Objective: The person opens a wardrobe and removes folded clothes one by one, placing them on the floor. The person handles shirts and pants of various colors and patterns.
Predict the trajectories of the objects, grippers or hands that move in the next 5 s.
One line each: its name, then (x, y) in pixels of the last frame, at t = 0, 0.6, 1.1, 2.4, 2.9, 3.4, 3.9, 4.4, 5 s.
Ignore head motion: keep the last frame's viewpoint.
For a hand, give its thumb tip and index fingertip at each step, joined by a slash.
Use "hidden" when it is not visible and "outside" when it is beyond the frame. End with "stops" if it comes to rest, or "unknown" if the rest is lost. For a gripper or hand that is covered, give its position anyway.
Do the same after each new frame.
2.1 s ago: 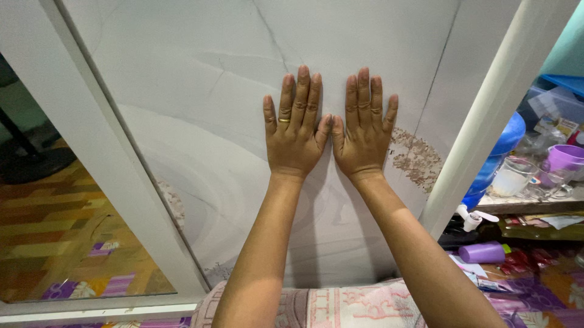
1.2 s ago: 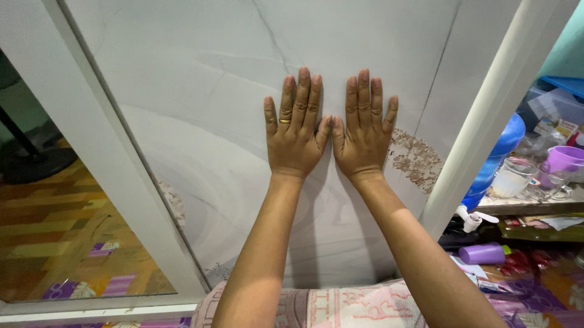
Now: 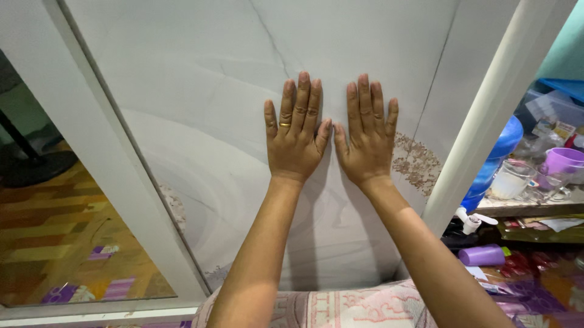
white marble-patterned sliding wardrobe door: (297, 150) (297, 150) (294, 145) (276, 147) (266, 151) (244, 152) (224, 153) (225, 152) (219, 150)
left hand: (330, 117)/(315, 81) (273, 132)/(261, 101) (198, 136)/(149, 109) (194, 142)/(139, 118) (220, 151)/(143, 123) (205, 145)/(132, 123) (200, 145)/(128, 123) (188, 154)/(132, 127) (185, 158)/(136, 128)
right hand: (337, 124)/(353, 86) (412, 148)/(463, 124) (391, 149)/(461, 130) (344, 152)/(415, 126) (313, 154)/(382, 128) (274, 159)/(341, 129) (235, 166)/(298, 131) (261, 167)/(283, 131) (252, 167)/(280, 129)

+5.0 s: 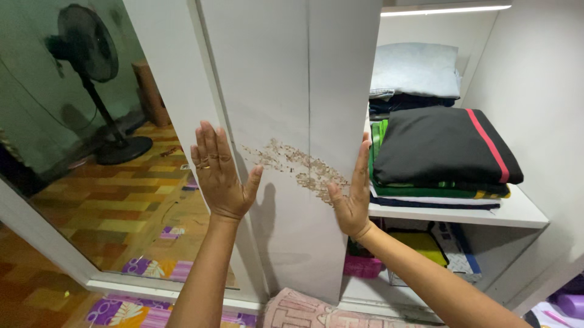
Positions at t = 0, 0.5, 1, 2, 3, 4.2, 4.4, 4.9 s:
white marble-patterned sliding wardrobe door: (294, 159) (264, 153) (238, 142) (232, 138) hidden hidden hidden hidden
left hand: (259, 164)/(217, 130) (253, 164)/(212, 126) (237, 159)/(207, 126) (242, 150)/(183, 127) (234, 154)/(196, 134) (393, 194)/(390, 166) (407, 187)/(407, 158) (401, 175)/(416, 151)
right hand: (330, 183)/(368, 142) (276, 181)/(303, 136) (242, 185)/(264, 134) (245, 208)/(246, 180) (258, 227)/(257, 196) (456, 206)/(437, 192) (462, 204)/(441, 188) (496, 183)/(440, 179)

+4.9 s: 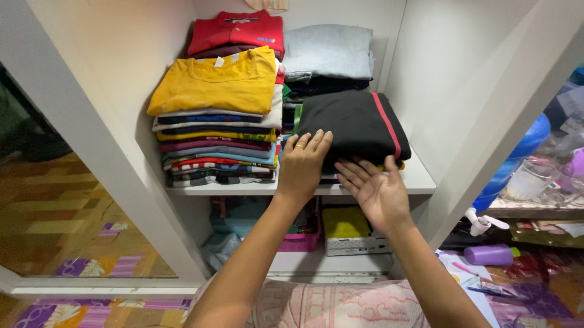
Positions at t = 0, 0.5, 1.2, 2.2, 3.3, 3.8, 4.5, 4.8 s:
folded black garment with pink stripe: (351, 126) (346, 152) (323, 206) outside outside outside outside outside
left hand: (316, 153)/(327, 131) (306, 188)/(288, 162) (281, 202)/(289, 196) outside outside outside (245, 264)/(228, 230) (301, 200)/(288, 168)
right hand: (389, 155)/(351, 155) (392, 159)/(381, 154) (363, 195)/(351, 198) outside outside outside (277, 223)/(265, 215) (339, 185)/(323, 178)

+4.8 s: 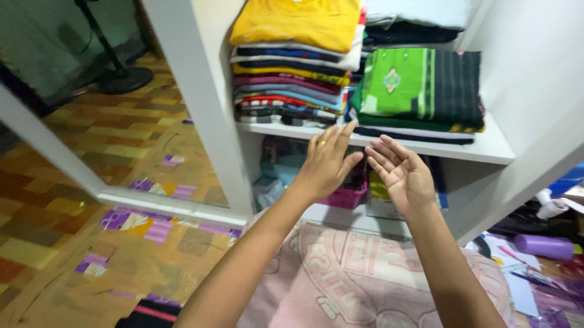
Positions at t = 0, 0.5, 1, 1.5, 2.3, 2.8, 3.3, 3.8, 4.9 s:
folded green and black striped patterned garment: (422, 87) (422, 87) (417, 103) (403, 116) (393, 156) (272, 204) outside outside outside
left hand: (360, 156)/(352, 122) (380, 113)/(387, 98) (367, 135)/(376, 124) (347, 115)/(350, 124) (348, 146)/(349, 135) (238, 203)/(237, 181) outside outside outside
right hand: (402, 147)/(384, 139) (439, 136)/(415, 124) (483, 128)/(453, 118) (456, 128)/(444, 125) (437, 160)/(428, 156) (332, 196)/(322, 163) (175, 281)/(154, 257) (164, 308)/(142, 297) (174, 308)/(160, 296)

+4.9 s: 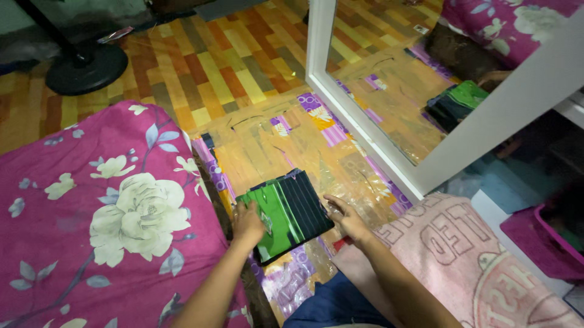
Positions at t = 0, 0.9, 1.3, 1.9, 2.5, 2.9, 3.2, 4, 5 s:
folded green and black striped patterned garment: (285, 214) (476, 255) stops
folded green garment with yellow lettered band: outside outside outside outside outside outside outside (481, 204) (279, 200)
left hand: (260, 223)/(254, 205) (516, 233)/(537, 215) outside outside outside outside outside (419, 189)/(420, 167) (253, 215)/(245, 204)
right hand: (329, 215)/(325, 197) (576, 229)/(569, 204) outside outside outside outside outside (547, 229)/(521, 200) (314, 193)/(311, 181)

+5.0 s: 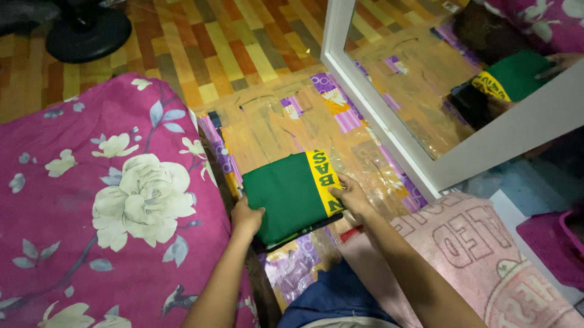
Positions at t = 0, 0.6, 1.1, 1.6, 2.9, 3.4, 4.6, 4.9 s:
folded green garment with yellow lettered band: (292, 196) (292, 199) (291, 198) (297, 200) (433, 239) stops
left hand: (263, 208)/(255, 196) (261, 212)/(235, 185) (293, 222)/(294, 194) (297, 223)/(297, 193) outside outside outside outside
right hand: (330, 190)/(327, 177) (332, 200)/(338, 183) (331, 212)/(322, 197) (344, 220)/(345, 194) outside outside outside outside

